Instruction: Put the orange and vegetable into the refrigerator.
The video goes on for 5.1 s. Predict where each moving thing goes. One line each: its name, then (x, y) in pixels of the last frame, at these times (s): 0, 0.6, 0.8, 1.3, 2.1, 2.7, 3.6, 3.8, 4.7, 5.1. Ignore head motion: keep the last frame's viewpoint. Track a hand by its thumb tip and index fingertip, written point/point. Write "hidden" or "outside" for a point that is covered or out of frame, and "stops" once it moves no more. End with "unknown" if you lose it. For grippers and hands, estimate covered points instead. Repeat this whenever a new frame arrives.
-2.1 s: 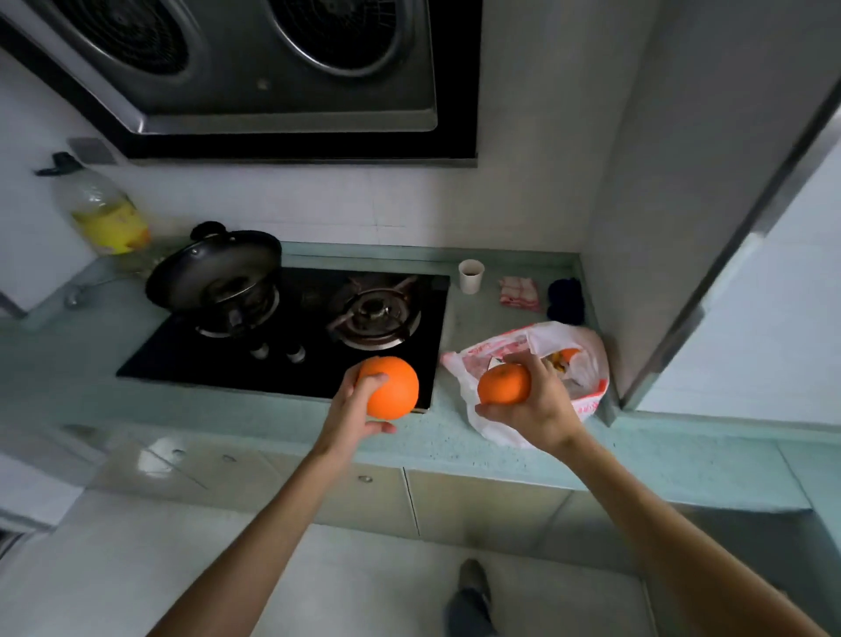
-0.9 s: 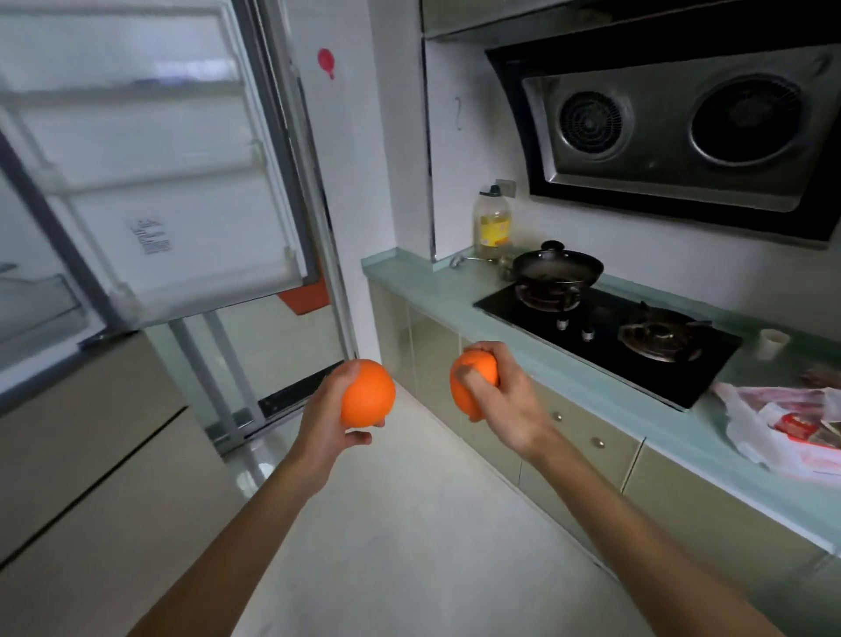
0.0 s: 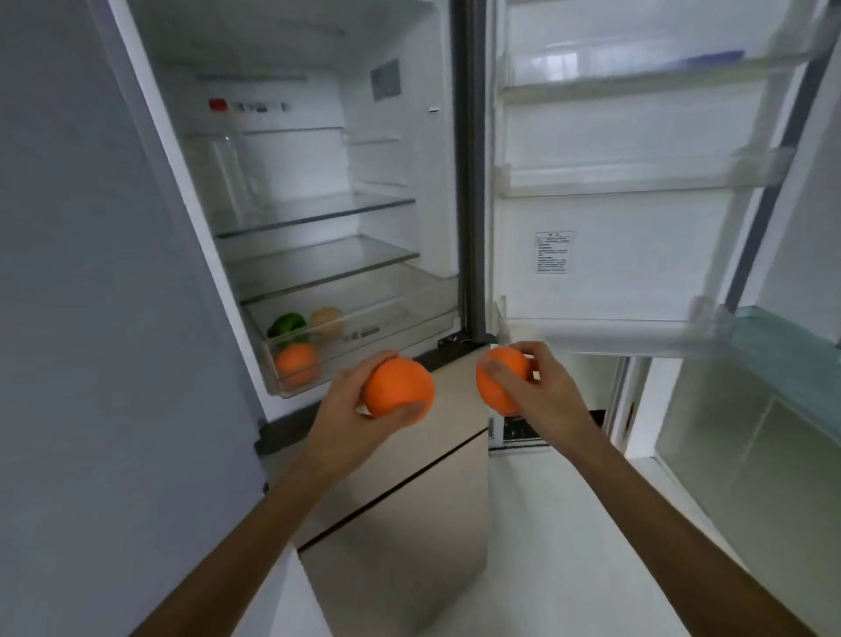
orange: (398, 390) (325, 267) (316, 290) (314, 321) (302, 319) hidden hidden hidden hidden hidden
orange: (503, 380) (372, 262) (353, 293) (342, 318) hidden hidden hidden hidden hidden hidden
left hand: (421, 411)/(394, 353) (330, 289)/(304, 260) (319, 310)/(303, 281) (316, 341)/(313, 319) (386, 278)/(388, 276) (645, 325)/(657, 323) outside unknown
right hand: (486, 357)/(508, 342) (365, 262)/(368, 243) (349, 299)/(341, 274) (340, 321)/(338, 315) (414, 273)/(409, 271) (752, 367)/(759, 341) unknown

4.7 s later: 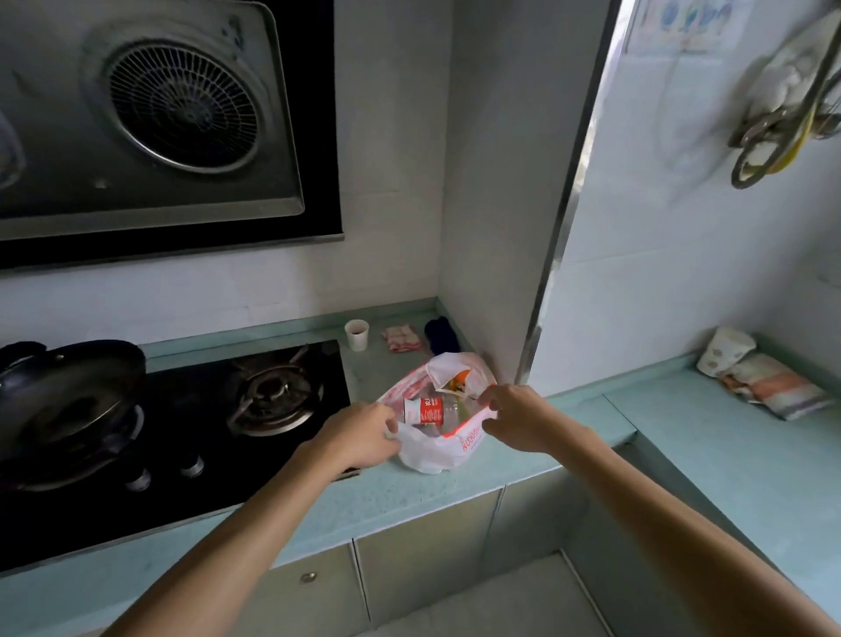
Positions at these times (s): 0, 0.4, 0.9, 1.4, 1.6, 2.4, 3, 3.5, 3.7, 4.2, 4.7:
orange: (461, 375) (461, 375) (461, 375) (461, 375) (470, 364) (459, 355) (461, 317) (462, 292) (466, 309) (473, 367) (464, 607)
long pale green vegetable: hidden (458, 415) (458, 415) (458, 415) (458, 415) (458, 415) (451, 401) (426, 351) (421, 347) (402, 389) outside
white and red plastic bag: (439, 414) (439, 414) (438, 407) (436, 400) (441, 394) stops
left hand: (399, 443)/(399, 432) (409, 405)/(411, 405) (436, 437)/(434, 446) (446, 385)/(448, 389) (443, 358)/(451, 349) (441, 356)/(443, 349) (439, 376)/(438, 368) (422, 338)/(419, 336) (403, 340)/(397, 345) (397, 390)/(387, 408) outside
right hand: (484, 419)/(476, 399) (475, 389)/(464, 387) (477, 440)/(457, 437) (479, 378)/(467, 367) (480, 363)/(471, 355) (447, 350)/(456, 342) (450, 306)/(468, 324) (456, 282)/(468, 308) (456, 303)/(473, 315) (466, 376)/(485, 361) outside/(474, 574)

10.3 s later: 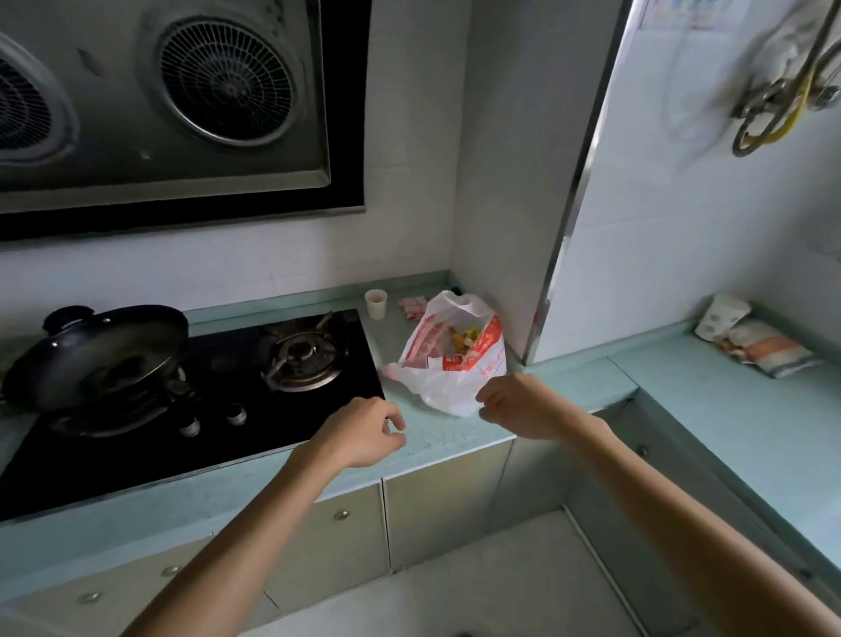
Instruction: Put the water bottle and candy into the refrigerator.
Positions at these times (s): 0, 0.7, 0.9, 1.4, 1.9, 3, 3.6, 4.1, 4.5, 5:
white and red plastic bag: (451, 355) (451, 355) (449, 368) (450, 370) (444, 364) (440, 331) (446, 326) stops
water bottle with red label: hidden (443, 356) (443, 356) (443, 352) (434, 327) (464, 291) (462, 308) (512, 414) outside hidden
handful of wrapped candies: (463, 341) (463, 341) (463, 340) (466, 338) (468, 335) (491, 316) (522, 317) (592, 399) (654, 559) hidden
left hand: (405, 437)/(404, 429) (449, 366)/(452, 366) (439, 389)/(435, 402) (436, 352)/(445, 377) (433, 323)/(408, 329) (469, 288)/(455, 282) (457, 282)/(466, 307) (510, 371)/(523, 400) (564, 604)/(556, 598) unknown
right hand: (483, 409)/(476, 397) (470, 369)/(463, 373) (484, 381)/(483, 392) (455, 341)/(446, 343) (478, 339)/(475, 340) (480, 304)/(485, 303) (512, 300)/(513, 315) (573, 384)/(570, 377) (635, 509)/(602, 538) unknown

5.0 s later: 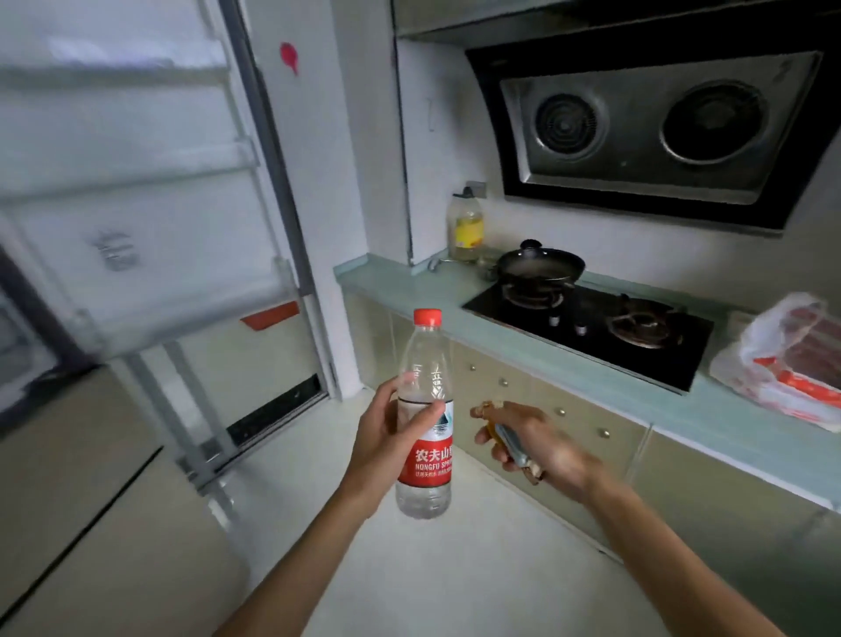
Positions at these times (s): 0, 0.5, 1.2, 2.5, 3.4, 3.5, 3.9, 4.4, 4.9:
water bottle with red label: (424, 415) outside outside outside outside outside outside outside outside
handful of wrapped candies: (509, 443) (83, 461) outside (63, 293) hidden hidden hidden hidden hidden
left hand: (440, 410)/(423, 378) outside outside outside outside outside outside outside outside
right hand: (484, 407)/(475, 418) (39, 427)/(52, 450) outside (68, 304)/(66, 301) outside outside outside outside outside

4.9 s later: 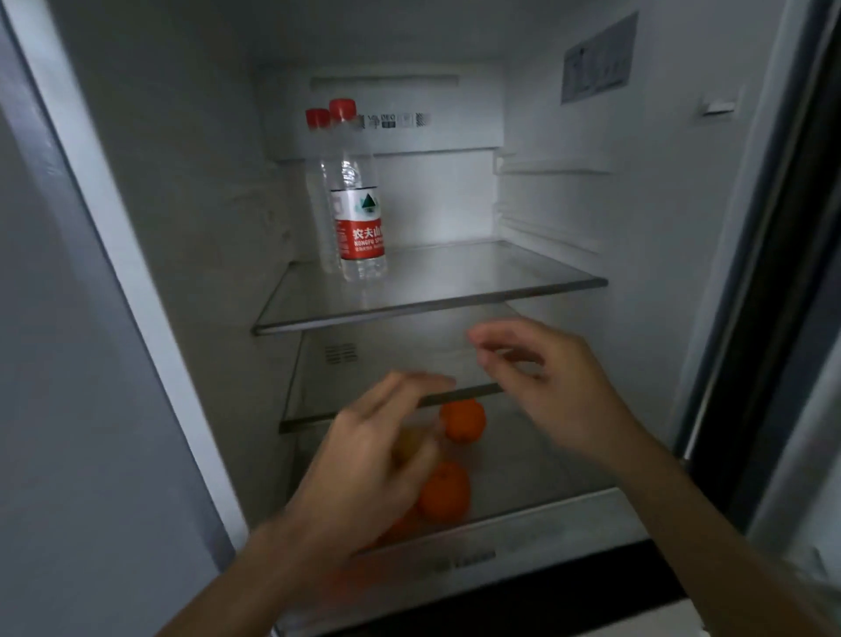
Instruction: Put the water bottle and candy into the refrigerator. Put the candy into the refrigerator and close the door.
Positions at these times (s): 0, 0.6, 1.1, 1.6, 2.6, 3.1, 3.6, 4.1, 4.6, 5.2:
clear plastic refrigerator drawer: (473, 506) (475, 482) (452, 425) (439, 409) (376, 421) hidden hidden hidden hidden hidden
left hand: (436, 423)/(453, 387) (462, 499)/(450, 441) (439, 438)/(419, 401) (422, 425)/(413, 406) (645, 636)/(663, 606) unknown
right hand: (480, 356)/(467, 336) (496, 485)/(508, 423) (469, 427)/(492, 373) (461, 416)/(479, 384) outside unknown

